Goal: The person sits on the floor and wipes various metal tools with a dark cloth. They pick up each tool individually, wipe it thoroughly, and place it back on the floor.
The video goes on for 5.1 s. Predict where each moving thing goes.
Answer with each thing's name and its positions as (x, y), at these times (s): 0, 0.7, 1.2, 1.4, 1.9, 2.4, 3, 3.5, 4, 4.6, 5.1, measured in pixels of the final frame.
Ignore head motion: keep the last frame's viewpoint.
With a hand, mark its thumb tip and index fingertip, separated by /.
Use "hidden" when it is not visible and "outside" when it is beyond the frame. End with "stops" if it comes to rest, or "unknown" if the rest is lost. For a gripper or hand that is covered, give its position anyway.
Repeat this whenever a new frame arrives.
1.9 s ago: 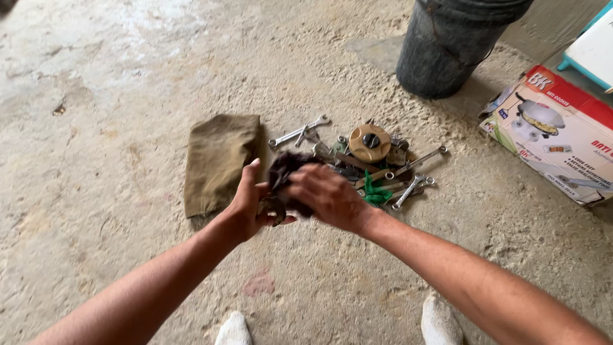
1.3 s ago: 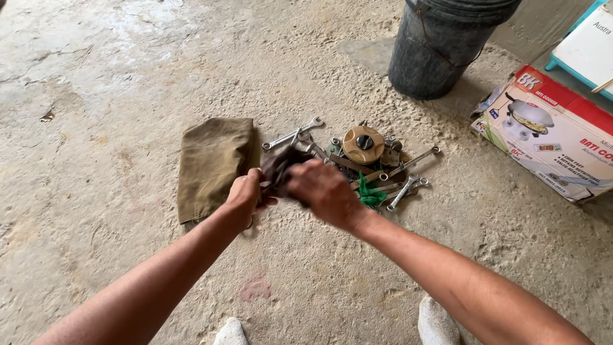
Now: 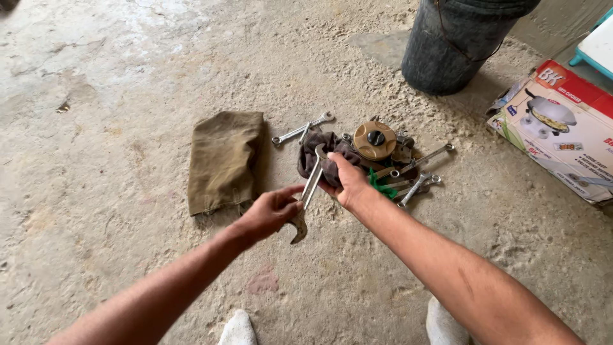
dark cloth: (321, 156) (348, 153) (348, 151) (351, 150) (356, 149) (365, 151) (340, 154) (337, 157) (315, 161) (312, 162) (338, 146)
large open-ended wrench: (309, 192) (320, 179) (319, 174) (318, 172) (319, 171) (326, 170) (302, 178) (300, 177) (277, 174) (284, 154) (295, 177)
left hand: (298, 207)/(303, 192) (278, 183)/(279, 160) (291, 188)/(294, 166) (291, 189)/(284, 183) (286, 200)/(287, 173) (273, 189)/(275, 163) (278, 179)/(271, 147) (293, 187)/(273, 153) (273, 188)/(277, 192) (275, 174)/(278, 171) (281, 191)/(285, 188)
right hand: (331, 153)/(330, 161) (353, 151)/(355, 158) (354, 148)/(358, 155) (356, 147)/(358, 154) (360, 145)/(362, 151) (367, 148)/(370, 158) (345, 153)/(352, 160) (345, 154)/(348, 161) (304, 166)/(315, 163) (315, 165)/(322, 143) (327, 153)/(318, 139)

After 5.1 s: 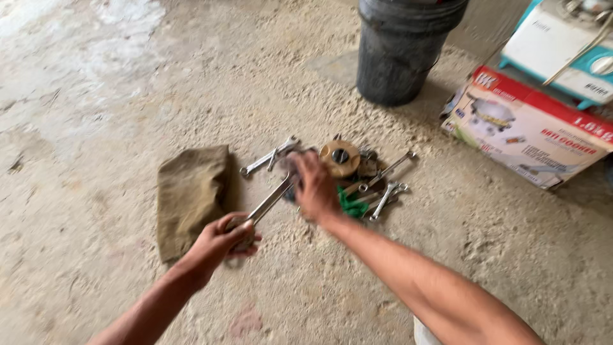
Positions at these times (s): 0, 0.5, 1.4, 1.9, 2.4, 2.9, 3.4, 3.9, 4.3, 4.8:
dark cloth: (299, 172) (264, 205) (282, 203) (266, 253) (262, 269) (270, 182) (281, 188) (283, 191) (299, 186) (288, 172)
large open-ended wrench: (265, 205) (237, 231) (246, 213) (253, 264) (253, 279) (255, 272) stops
silver combination wrench: (268, 157) (268, 157) (268, 157) (268, 157) (268, 157) (268, 157) (271, 156) (270, 173) (268, 192) (291, 214)
left hand: (246, 225)/(252, 220) (243, 230)/(249, 227) (220, 229)/(234, 216) (241, 281)/(254, 261) (250, 289)/(246, 273) (256, 198)/(252, 185) (259, 181)/(249, 167) (275, 197)/(265, 201) (265, 206)/(274, 207) (292, 239)/(301, 234)
right hand: (289, 180)/(279, 168) (281, 200)/(262, 194) (280, 205)/(281, 189) (267, 242)/(260, 239) (261, 266)/(259, 259) (266, 189)/(276, 168) (280, 188)/(289, 174) (284, 193)/(294, 180) (300, 182)/(309, 169) (301, 179)/(270, 177)

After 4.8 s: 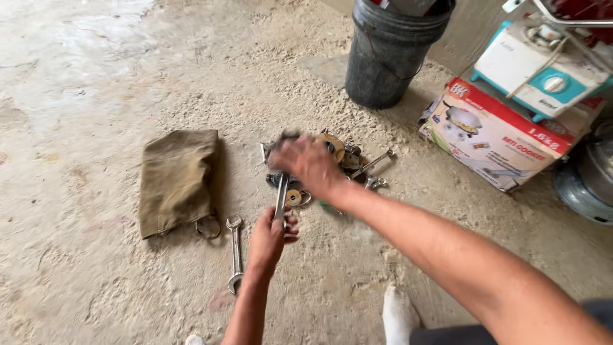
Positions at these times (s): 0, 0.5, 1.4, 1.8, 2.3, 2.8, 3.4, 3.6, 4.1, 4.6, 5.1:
dark cloth: (284, 149) (295, 134) (282, 115) (276, 116) (228, 192) (264, 161) (254, 119) (222, 185) (295, 78) (261, 130) (274, 155)
silver combination wrench: (283, 190) (285, 188) (261, 177) (249, 161) (241, 150) (239, 164) (241, 168) (245, 156) (244, 162) (242, 168) (256, 188)
left hand: (282, 214)/(290, 210) (280, 214)/(290, 202) (248, 207)/(257, 201) (236, 204)/(250, 193) (227, 206)/(242, 198) (224, 208)/(237, 193) (226, 206)/(232, 185) (220, 203)/(229, 203) (220, 207)/(225, 191) (232, 204)/(238, 187) (236, 222)/(236, 209)
right hand: (295, 156)/(267, 152) (297, 147)/(275, 144) (288, 142)/(272, 132) (287, 127)/(283, 86) (247, 199)/(229, 179) (270, 144)/(263, 138) (274, 128)/(245, 114) (248, 160)/(222, 172) (299, 103)/(294, 73) (266, 147)/(256, 131) (259, 150)/(263, 149)

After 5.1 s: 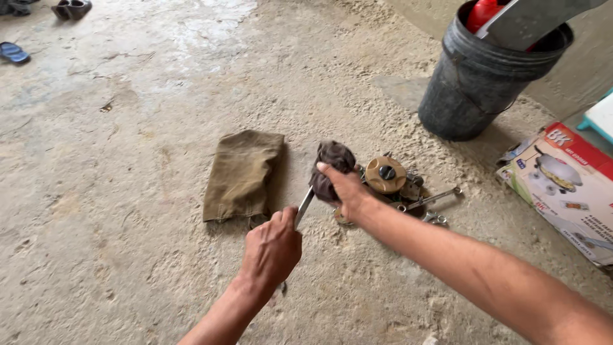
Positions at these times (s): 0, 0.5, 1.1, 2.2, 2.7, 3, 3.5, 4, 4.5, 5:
dark cloth: (331, 171) (335, 157) (336, 146) (302, 213) (303, 192) (344, 155) (315, 236) (302, 257) (274, 249) (348, 222)
large open-ended wrench: (283, 286) (283, 286) (283, 286) (283, 286) (283, 286) (283, 286) (283, 286) (279, 225) (271, 241) (267, 250)
silver combination wrench: (308, 199) (309, 195) (314, 183) (308, 175) (305, 175) (314, 175) (298, 244) (301, 258) (281, 254) (278, 249)
left hand: (284, 228)/(287, 216) (298, 218)/(300, 213) (305, 216)/(316, 206) (302, 223)/(308, 218) (298, 220)/(305, 217) (304, 218)/(310, 208) (299, 266)/(301, 260) (282, 275)/(270, 264) (275, 271)/(266, 265) (308, 238)/(299, 224)
right hand: (318, 164)/(322, 163) (322, 160)/(338, 144) (325, 146)/(328, 135) (319, 205)/(302, 198) (314, 190)/(299, 181) (344, 149)/(336, 154) (307, 236)/(315, 229) (297, 258)/(306, 248) (274, 261)/(275, 247) (346, 225)/(351, 219)

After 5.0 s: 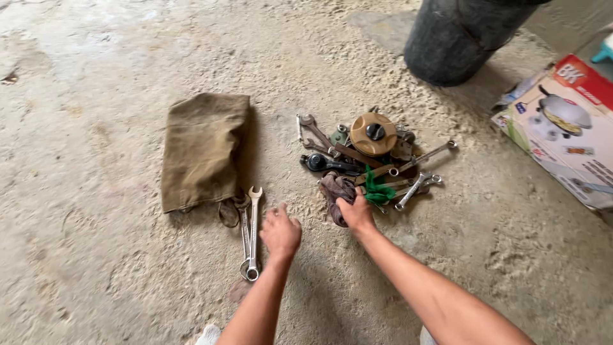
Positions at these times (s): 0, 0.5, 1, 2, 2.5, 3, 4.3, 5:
dark cloth: (337, 196) (266, 194) (290, 184) (376, 178) (409, 162) (414, 158) (370, 143) (322, 211)
large open-ended wrench: (245, 238) (245, 238) (249, 234) (256, 229) stops
long double ring spanner: (422, 158) (422, 158) (422, 158) (422, 158) (425, 156) (417, 161) (345, 153) (303, 169)
left hand: (293, 218)/(280, 202) (226, 194)/(216, 184) (247, 221)/(251, 207) (352, 205)/(351, 181) (380, 166)/(377, 155) (395, 172)/(393, 160) (343, 196)/(351, 197) (314, 237)/(321, 228)
right hand: (336, 201)/(341, 191) (269, 202)/(277, 189) (292, 200)/(304, 185) (372, 188)/(389, 182) (413, 164)/(416, 162) (422, 155)/(411, 160) (383, 138)/(382, 140) (340, 226)/(315, 233)

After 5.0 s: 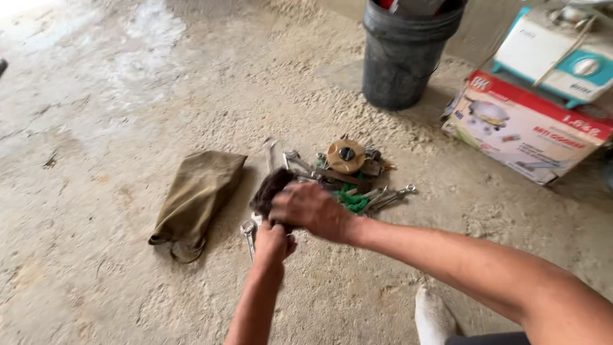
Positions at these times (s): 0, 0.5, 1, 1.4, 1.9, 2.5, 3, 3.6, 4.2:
dark cloth: (273, 195) (276, 180) (293, 147) (273, 158) (284, 153) (279, 155) (263, 177) (285, 182) (282, 170)
long double ring spanner: (271, 187) (279, 194) (280, 201) (265, 205) (268, 199) (265, 198) (266, 202) (280, 193) (281, 173)
left hand: (283, 231)/(288, 225) (272, 238)/(279, 230) (268, 239)/(277, 229) (255, 234)/(261, 227) (251, 233)/(261, 226) (252, 226)/(262, 217) (254, 227)/(263, 219) (268, 234)/(262, 216) (263, 227)/(271, 229)
right hand: (288, 205)/(269, 208) (278, 190)/(271, 192) (300, 163)/(288, 145) (278, 165)/(262, 167) (304, 164)/(283, 157) (288, 165)/(274, 160) (273, 189)/(256, 187) (272, 174)/(278, 174) (271, 162)/(275, 160)

